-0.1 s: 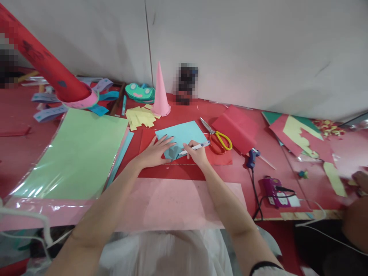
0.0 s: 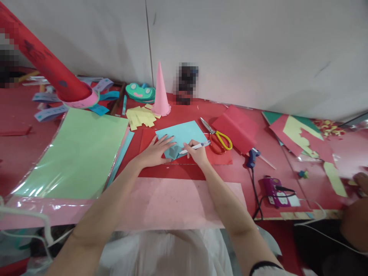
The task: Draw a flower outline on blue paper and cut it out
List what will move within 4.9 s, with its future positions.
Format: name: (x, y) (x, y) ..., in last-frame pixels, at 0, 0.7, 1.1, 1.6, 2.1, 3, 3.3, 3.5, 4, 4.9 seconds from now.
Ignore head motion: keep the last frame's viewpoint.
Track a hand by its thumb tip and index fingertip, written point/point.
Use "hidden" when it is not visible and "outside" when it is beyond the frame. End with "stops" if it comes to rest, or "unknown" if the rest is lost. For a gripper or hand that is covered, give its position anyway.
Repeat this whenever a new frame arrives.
white marker pen: (194, 148) (193, 147) (194, 148) (193, 148) (194, 148) (194, 148) (198, 147) (201, 147) (192, 147) (196, 145)
right hand: (183, 143)/(189, 152) (183, 143)/(189, 152) (183, 143)/(189, 152) (183, 143)/(189, 152) (184, 142)/(190, 151) (187, 147)/(189, 138) (193, 140)/(193, 134) (190, 136)/(186, 144) (181, 141)/(186, 149) (186, 136)/(186, 147)

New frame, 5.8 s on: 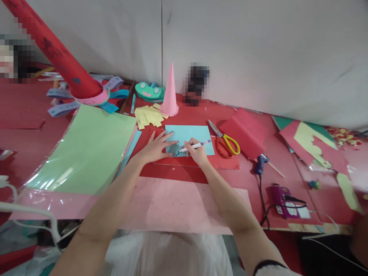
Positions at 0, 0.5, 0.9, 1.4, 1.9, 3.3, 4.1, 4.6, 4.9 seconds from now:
right hand: (184, 141)/(190, 150) (182, 143)/(190, 150) (184, 142)/(190, 150) (184, 141)/(189, 150) (192, 137)/(192, 146) (189, 141)/(194, 151) stops

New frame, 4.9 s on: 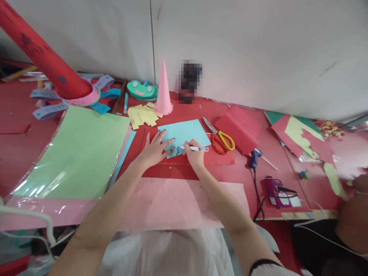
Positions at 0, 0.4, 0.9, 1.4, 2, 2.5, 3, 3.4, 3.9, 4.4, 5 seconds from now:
white marker pen: (194, 148) (196, 149) (195, 149) (196, 149) (197, 149) (199, 149) (200, 148) (202, 142) (201, 142) (199, 142) (197, 143)

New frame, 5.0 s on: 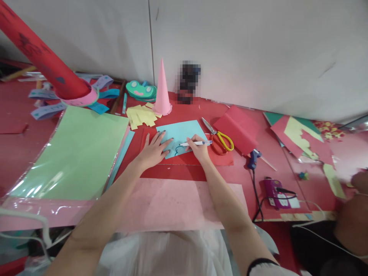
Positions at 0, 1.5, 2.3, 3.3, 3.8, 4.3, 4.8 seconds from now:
left hand: (168, 149)/(172, 140) (168, 149)/(171, 139) (160, 143)/(167, 137) stops
right hand: (187, 137)/(192, 145) (192, 135)/(196, 145) (196, 132)/(194, 141) (187, 137)/(192, 146) stops

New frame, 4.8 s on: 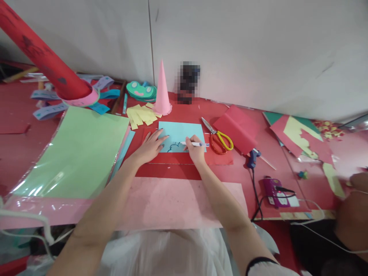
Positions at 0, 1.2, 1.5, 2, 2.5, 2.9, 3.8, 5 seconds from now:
white marker pen: (195, 144) (196, 144) (197, 144) (197, 144) (202, 140) (207, 137) (195, 137) (196, 139)
left hand: (161, 144)/(168, 138) (161, 144)/(168, 137) (161, 144)/(168, 137) (161, 144)/(168, 137) (161, 144)/(168, 137) (159, 144)/(168, 138) (153, 141)/(164, 132) (153, 142)/(165, 133)

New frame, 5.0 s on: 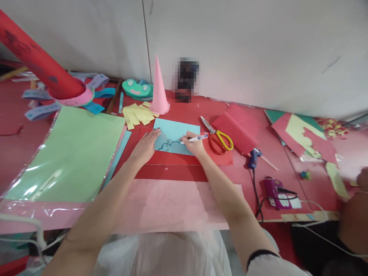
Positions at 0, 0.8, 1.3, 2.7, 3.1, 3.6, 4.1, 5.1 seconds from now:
white marker pen: (194, 139) (193, 140) (193, 140) (195, 140) (195, 140) (195, 139) (194, 140) (203, 140)
right hand: (180, 135)/(189, 142) (181, 136)/(187, 143) (182, 136)/(187, 142) (184, 138)/(192, 142) (183, 138)/(192, 142) (183, 138)/(192, 143) (183, 139)/(192, 143) (192, 129)/(192, 134)

